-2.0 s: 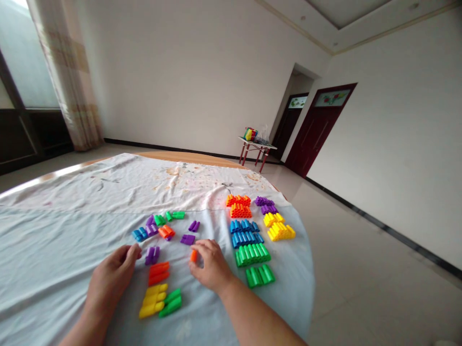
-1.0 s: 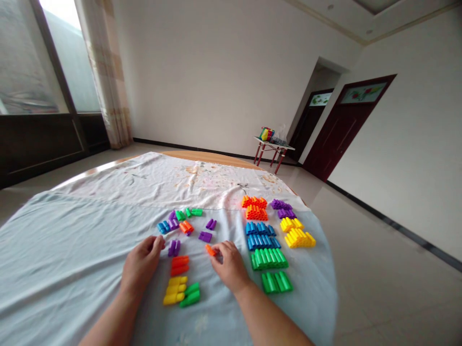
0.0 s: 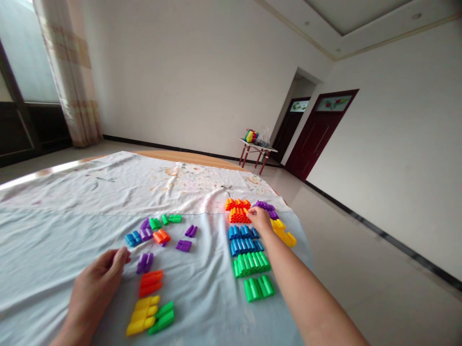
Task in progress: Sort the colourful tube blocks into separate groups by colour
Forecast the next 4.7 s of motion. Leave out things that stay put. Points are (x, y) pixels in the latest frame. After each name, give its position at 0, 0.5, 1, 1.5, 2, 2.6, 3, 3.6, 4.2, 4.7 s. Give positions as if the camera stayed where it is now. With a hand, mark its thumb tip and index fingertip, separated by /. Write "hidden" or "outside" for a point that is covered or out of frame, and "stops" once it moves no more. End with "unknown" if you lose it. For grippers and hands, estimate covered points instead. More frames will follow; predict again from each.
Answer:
orange triple tube block: (151, 283) (151, 283) (151, 283) (162, 276) (173, 266) (217, 218) (238, 198) (238, 200) hidden hidden
right hand: (249, 214)/(248, 212) (249, 208)/(246, 210) (173, 269)/(171, 266) (160, 278)/(157, 268) (172, 275)/(170, 263) (221, 223)/(215, 212) (241, 202)/(236, 195) (243, 203)/(236, 197) (201, 215)/(194, 210) (158, 248)/(162, 237)

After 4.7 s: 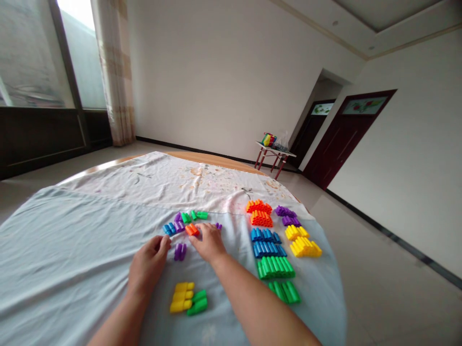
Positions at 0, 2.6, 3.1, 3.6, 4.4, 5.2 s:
yellow four-tube block: (182, 297) (182, 297) (182, 297) (182, 297) (186, 291) (200, 277)
right hand: (191, 238)/(193, 229) (299, 213)/(294, 204) (294, 212)/(289, 206) (288, 204)/(284, 200) (191, 305)/(186, 286) (203, 292)/(202, 269)

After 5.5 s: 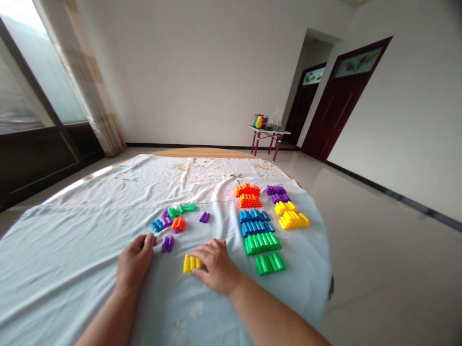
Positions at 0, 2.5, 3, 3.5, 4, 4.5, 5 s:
yellow four-tube block: (192, 263) (298, 212) (298, 213) hidden hidden hidden hidden
green double tube block: (215, 246) (215, 246) (215, 246) (215, 246) (216, 248) (214, 254) (267, 237)
right hand: (191, 276)/(188, 257) (310, 220)/(297, 209) (309, 219)/(299, 209) (278, 209)/(268, 203) (220, 254)/(209, 245) (211, 268)/(212, 249) (263, 246)/(266, 235)

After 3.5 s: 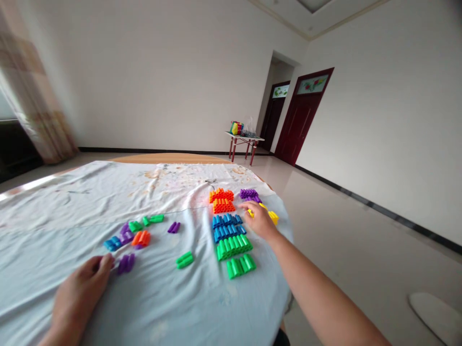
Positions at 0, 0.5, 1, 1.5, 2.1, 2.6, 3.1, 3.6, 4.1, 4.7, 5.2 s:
green double tube block: (185, 259) (184, 262) (182, 269) (236, 242) (232, 244) hidden hidden hidden hidden hidden hidden
purple double tube block: (126, 263) (126, 263) (126, 263) (126, 263) (126, 263) (126, 263) (126, 263) (126, 263) (120, 273) (153, 268) (153, 268)
blue tube block: (113, 243) (113, 243) (113, 243) (113, 243) (113, 243) (113, 243) (105, 246) (144, 233) (152, 247) (165, 272) (165, 272)
orange triple tube block: (142, 238) (142, 238) (142, 238) (142, 238) (142, 238) (142, 238) (142, 238) (142, 238) (142, 238) (165, 249) (188, 260)
left hand: (112, 258)/(109, 266) (110, 259)/(110, 267) (111, 260)/(110, 265) (111, 260)/(110, 266) (110, 259)/(110, 267) (107, 260)/(110, 269) (94, 262)/(103, 255) (95, 264)/(104, 257) (96, 262)/(105, 257) (92, 262)/(102, 261) (101, 258)/(107, 262)
right hand: (246, 213)/(237, 208) (188, 268)/(176, 260) (177, 285)/(179, 264) (232, 252)/(235, 240) (225, 251)/(229, 241) (166, 267)/(164, 259) (97, 254)/(105, 238) (139, 242)/(145, 233) (108, 285)/(110, 267) (177, 261)/(171, 248) (180, 256)/(175, 250)

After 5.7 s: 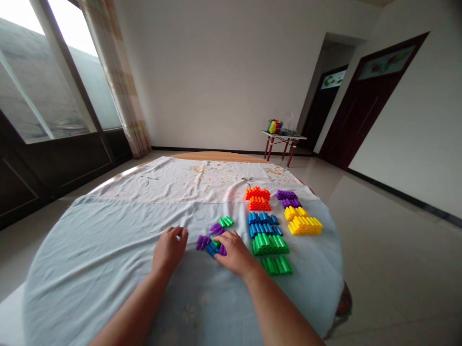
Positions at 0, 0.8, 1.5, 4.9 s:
purple double tube block: (202, 242) (199, 245) (195, 268) hidden
left hand: (186, 230)/(186, 238) (177, 229)/(174, 242) (164, 229)/(163, 239) (170, 228)/(168, 238)
right hand: (217, 255)/(212, 241) (194, 253)/(196, 242) (194, 276)/(190, 265) (282, 187)/(279, 180)

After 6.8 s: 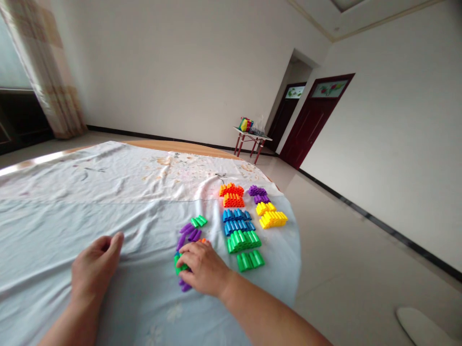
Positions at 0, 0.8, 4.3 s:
green double tube block: (179, 263) (252, 231) hidden
right hand: (180, 275)/(177, 270) (254, 237)/(250, 224) (245, 186)/(242, 185)

